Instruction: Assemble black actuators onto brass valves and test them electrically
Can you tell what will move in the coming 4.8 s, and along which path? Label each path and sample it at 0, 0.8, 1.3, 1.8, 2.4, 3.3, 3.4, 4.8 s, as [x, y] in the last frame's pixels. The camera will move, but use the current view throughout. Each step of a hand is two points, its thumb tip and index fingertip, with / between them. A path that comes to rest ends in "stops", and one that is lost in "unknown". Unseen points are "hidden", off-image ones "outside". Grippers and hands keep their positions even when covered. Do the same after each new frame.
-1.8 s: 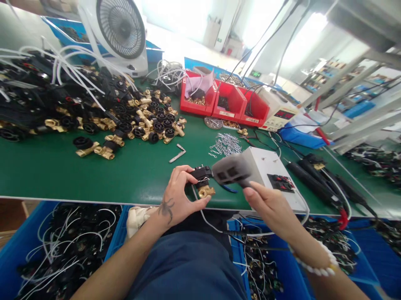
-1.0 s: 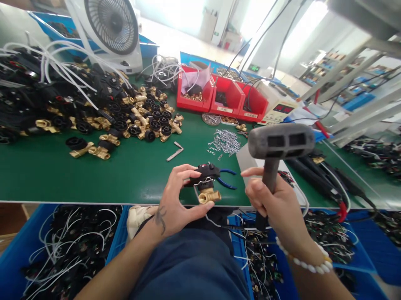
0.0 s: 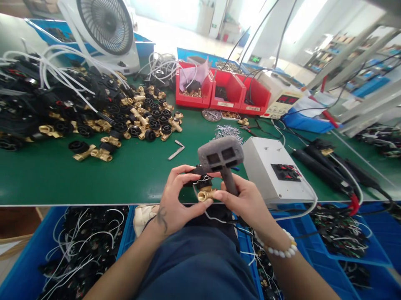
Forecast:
black rubber mallet: [224, 167] [261, 161] [279, 172] [229, 181] [294, 166] [213, 171] [212, 171] [224, 179]
right hand: [208, 192]/[204, 177] [257, 176]/[234, 179] [260, 184]/[253, 200] [240, 188]/[249, 205] [265, 179]/[256, 198] [208, 194]/[204, 181] [208, 195]/[204, 182] [234, 186]/[246, 200]

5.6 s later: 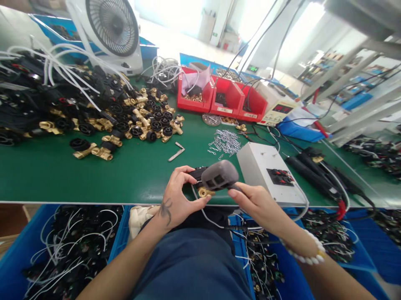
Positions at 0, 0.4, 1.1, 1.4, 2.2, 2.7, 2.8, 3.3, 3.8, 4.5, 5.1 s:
black rubber mallet: [224, 179] [232, 172] [249, 168] [223, 182] [265, 167] [219, 181] [225, 180] [246, 169] [218, 182] [224, 177] [211, 176]
right hand: [229, 186]/[241, 203] [231, 185]/[232, 196] [248, 179]/[241, 189] [234, 188]/[244, 205] [253, 172]/[252, 202] [228, 183]/[241, 205] [230, 184]/[244, 205] [238, 174]/[246, 202] [227, 184]/[241, 204] [213, 196]/[212, 188] [205, 199]/[202, 186]

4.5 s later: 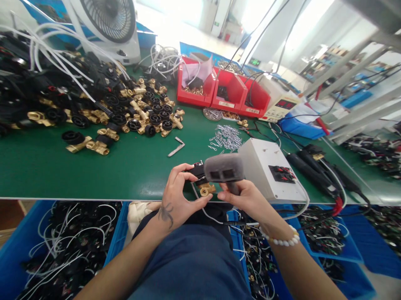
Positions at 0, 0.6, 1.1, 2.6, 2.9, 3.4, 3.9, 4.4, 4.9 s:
black rubber mallet: [227, 173] [213, 173] [239, 168] [166, 144] stops
black actuator with brass valve: [202, 179] [202, 184] [203, 179] [201, 188] [214, 185] [243, 187] [229, 181] [234, 190] [238, 193]
left hand: [206, 191]/[196, 180] [206, 192]/[196, 180] [207, 193]/[196, 181] [207, 214]/[194, 192] [218, 207]/[217, 192] [236, 198]/[245, 199] [237, 189]/[223, 169] [244, 188]/[226, 168] [234, 179]/[231, 172]
right hand: [214, 194]/[214, 185] [207, 197]/[203, 183] [240, 175]/[228, 183] [179, 143]/[174, 138] [230, 190]/[209, 156] [260, 196]/[237, 163] [238, 196]/[235, 158] [261, 145]/[259, 144] [265, 143]/[264, 147]

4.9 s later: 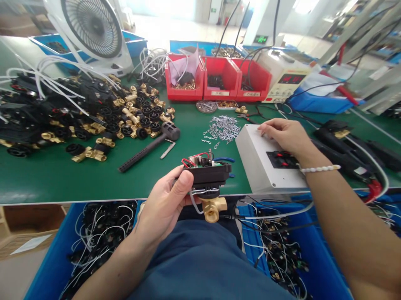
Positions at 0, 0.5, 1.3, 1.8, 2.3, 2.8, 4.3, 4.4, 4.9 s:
black actuator with brass valve: [208, 182] [203, 184] [201, 186] [201, 179] [201, 180] [200, 179] [193, 179] stops
left hand: [192, 168]/[207, 163] [194, 172]/[201, 163] [218, 199]/[200, 166] [190, 167]/[203, 163] [188, 166]/[203, 163] [186, 164]/[201, 161] [175, 167]/[198, 168] stops
right hand: [260, 129]/[259, 133] [260, 128]/[259, 132] [260, 127]/[259, 132] [260, 127]/[259, 132] [261, 124]/[262, 134] [261, 124]/[263, 134] [259, 120]/[260, 132] [258, 120]/[260, 132] [260, 123]/[260, 132]

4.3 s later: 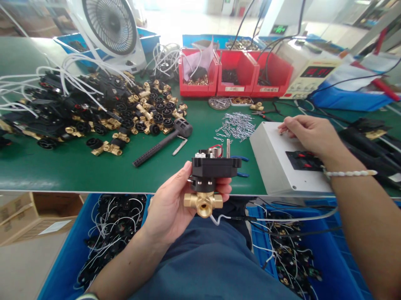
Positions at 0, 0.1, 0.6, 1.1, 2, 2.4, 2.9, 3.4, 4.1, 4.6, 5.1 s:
black actuator with brass valve: [210, 177] [210, 177] [210, 177] [209, 176] [209, 176] [180, 182] [171, 182] [169, 182] [169, 182] [189, 167] [174, 160]
left hand: [190, 164]/[217, 166] [191, 164]/[217, 166] [190, 163]/[214, 168] [191, 164]/[218, 169] [190, 163]/[213, 159] [190, 166]/[204, 164] [186, 159]/[197, 169] [186, 170]/[199, 165] [184, 170]/[196, 167] [177, 154]/[197, 153] [173, 153]/[172, 147]
right hand: [279, 117]/[279, 130] [278, 117]/[279, 130] [280, 120]/[279, 130] [279, 123]/[279, 130] [279, 126]/[278, 130] [277, 129]/[279, 131] [282, 125]/[278, 127] stops

